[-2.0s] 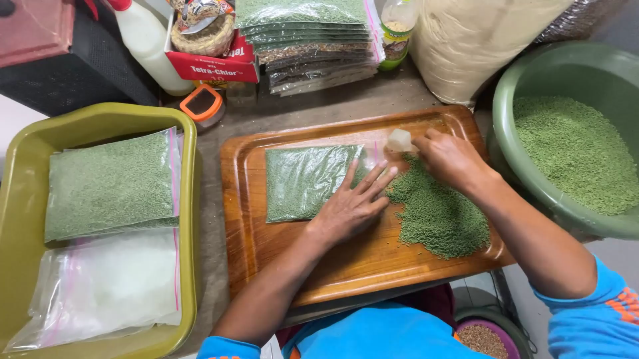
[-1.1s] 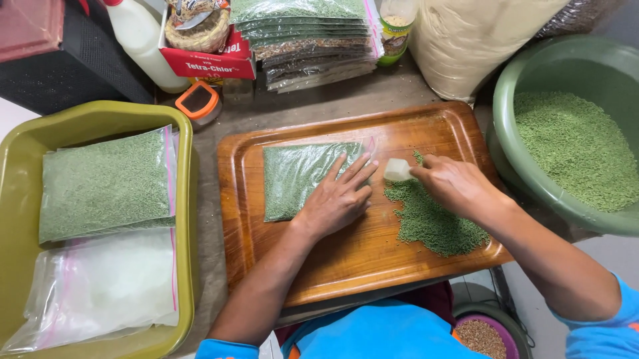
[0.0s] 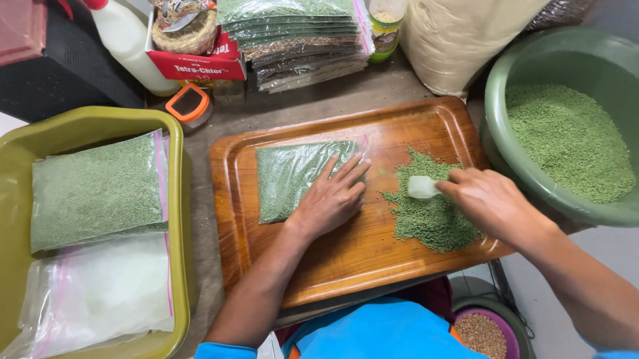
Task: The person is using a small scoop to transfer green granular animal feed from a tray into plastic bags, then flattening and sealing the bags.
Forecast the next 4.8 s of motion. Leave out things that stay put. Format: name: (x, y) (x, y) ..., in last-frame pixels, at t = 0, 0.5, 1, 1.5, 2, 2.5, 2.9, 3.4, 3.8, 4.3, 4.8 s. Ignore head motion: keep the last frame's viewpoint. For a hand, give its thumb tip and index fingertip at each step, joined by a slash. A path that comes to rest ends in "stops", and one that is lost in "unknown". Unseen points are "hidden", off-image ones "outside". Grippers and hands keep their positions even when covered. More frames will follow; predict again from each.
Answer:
small translucent plastic scoop: (423, 186) (387, 188) (450, 197) (428, 181) (420, 181) (421, 181) (423, 178) (428, 170) (423, 180) (393, 170) (378, 179)
left hand: (359, 202)/(356, 191) (360, 202)/(356, 190) (378, 209)/(380, 171) (365, 184)/(354, 149) (370, 194)/(355, 153) (364, 187)/(349, 155) (323, 175)/(301, 145) (359, 187)/(340, 151) (357, 186)/(339, 151) (347, 178)/(340, 152) (367, 202)/(349, 155)
right hand: (461, 203)/(446, 194) (424, 198)/(410, 190) (485, 241)/(473, 201) (460, 195)/(450, 178) (446, 194)/(441, 180) (448, 193)/(443, 181) (448, 192)/(441, 179) (454, 184)/(448, 175) (444, 193)/(441, 181) (414, 176)/(409, 166) (396, 178)/(391, 177)

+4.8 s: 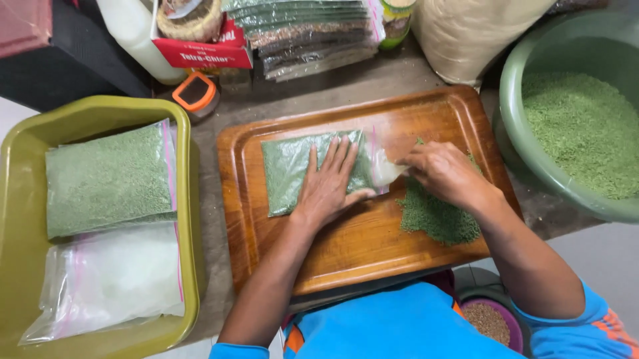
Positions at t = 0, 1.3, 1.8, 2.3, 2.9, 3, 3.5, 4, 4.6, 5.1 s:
small translucent plastic scoop: (386, 170) (377, 151) (380, 143) (385, 146) (392, 160) (392, 159) (393, 169) (393, 173) (389, 154) (393, 145)
left hand: (375, 193)/(357, 144) (373, 192)/(351, 142) (366, 186)/(344, 140) (366, 187)/(343, 143) (366, 189)/(344, 142) (366, 188)/(344, 143) (366, 187)/(344, 143) (368, 186)/(345, 142) (372, 185)/(354, 142) (376, 186)/(355, 140)
right hand: (405, 169)/(400, 168) (399, 151)/(395, 148) (405, 144)/(400, 141) (403, 151)/(397, 142) (413, 159)/(409, 162) (418, 159)/(414, 164) (417, 168)/(416, 169) (418, 170)/(410, 167) (409, 157)/(409, 151) (409, 147)/(413, 148)

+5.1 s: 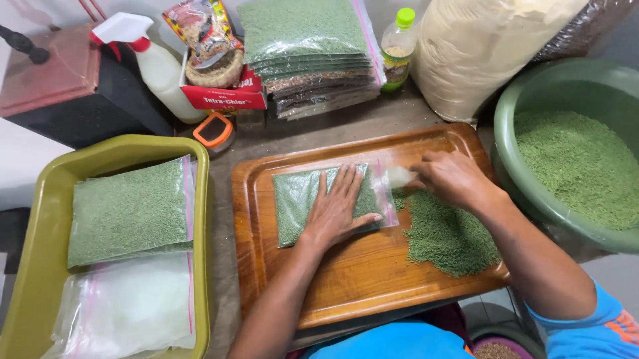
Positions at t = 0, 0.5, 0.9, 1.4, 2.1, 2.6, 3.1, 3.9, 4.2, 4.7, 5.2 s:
small translucent plastic scoop: (397, 177) (395, 180) (408, 188) (411, 199) (402, 175) (428, 180) (404, 197) (403, 194) (395, 177) (387, 168) (385, 168)
left hand: (382, 217)/(361, 173) (382, 217)/(361, 173) (382, 218)/(361, 173) (383, 218)/(362, 173) (383, 218)/(362, 174) (382, 217)/(361, 174) (384, 230)/(364, 178) (384, 230)/(364, 177) (366, 191)/(356, 166) (364, 183)/(362, 162) (364, 183)/(361, 163)
right hand: (412, 179)/(416, 181) (415, 186)/(414, 183) (429, 189)/(428, 191) (439, 196)/(436, 197) (418, 180)/(423, 180) (453, 182)/(455, 185) (431, 196)/(427, 196) (430, 191)/(423, 191) (415, 178)/(415, 174) (403, 169)/(402, 168) (403, 168)/(399, 166)

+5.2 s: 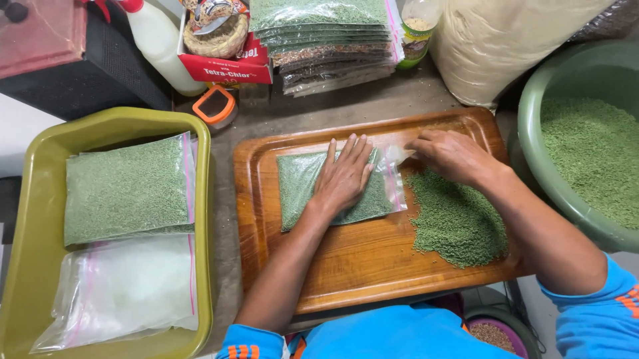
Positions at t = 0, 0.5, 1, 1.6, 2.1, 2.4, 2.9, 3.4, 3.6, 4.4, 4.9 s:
small translucent plastic scoop: (396, 155) (398, 159) (397, 157) (398, 161) (410, 166) (412, 171) (418, 182) (411, 170) (416, 169) (422, 153) (435, 160)
left hand: (372, 169)/(371, 147) (370, 169)/(371, 146) (372, 176)/(368, 151) (384, 200)/(366, 161) stops
right hand: (416, 155)/(411, 153) (421, 159)/(416, 159) (419, 162)/(414, 157) (419, 164)/(417, 164) (430, 168)/(424, 170) (438, 174)/(433, 174) (447, 181)/(443, 182) (439, 169)/(432, 170) (447, 174)/(442, 176) (458, 161)/(454, 165) (463, 169)/(460, 172)

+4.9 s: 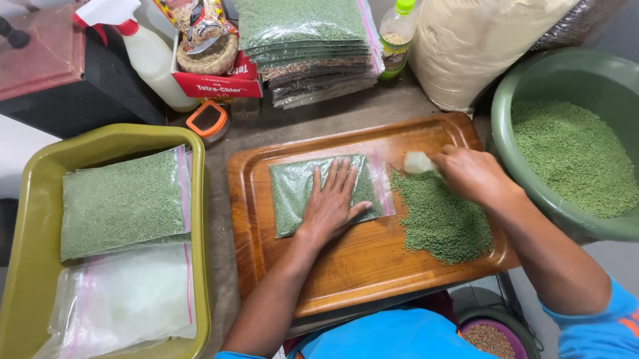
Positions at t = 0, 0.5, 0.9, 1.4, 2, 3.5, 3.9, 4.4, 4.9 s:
small translucent plastic scoop: (419, 163) (424, 177) (418, 182) (405, 195) (411, 149) (407, 187) (396, 197) stops
left hand: (373, 202)/(355, 168) (372, 203)/(358, 168) (386, 219)/(391, 200) (384, 217)/(378, 204) (375, 196)/(369, 172) (385, 218)/(366, 176) (381, 217)/(366, 176) stops
right hand: (446, 170)/(443, 173) (455, 186)/(452, 190) (451, 187)/(446, 189) (438, 192)/(430, 199) (433, 163)/(432, 163) (433, 194)/(423, 184) (419, 197)/(413, 194) (422, 197)/(415, 196) (425, 193)/(415, 192)

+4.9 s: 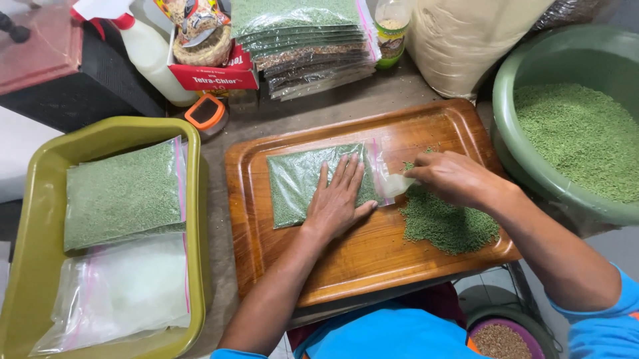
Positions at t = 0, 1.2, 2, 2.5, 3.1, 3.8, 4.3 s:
small translucent plastic scoop: (396, 184) (398, 173) (417, 174) (422, 156) (328, 133) (434, 124) (412, 154)
left hand: (378, 202)/(362, 165) (381, 204)/(364, 165) (335, 175)/(316, 148) (346, 155)/(327, 135) (340, 176)/(327, 155) (386, 191)/(373, 162) (389, 205)/(389, 169)
right hand: (423, 181)/(414, 181) (422, 169)/(414, 172) (460, 182)/(432, 175) (450, 173)/(437, 164) (349, 133)/(348, 141) (447, 151)/(448, 144) (443, 169)/(434, 169)

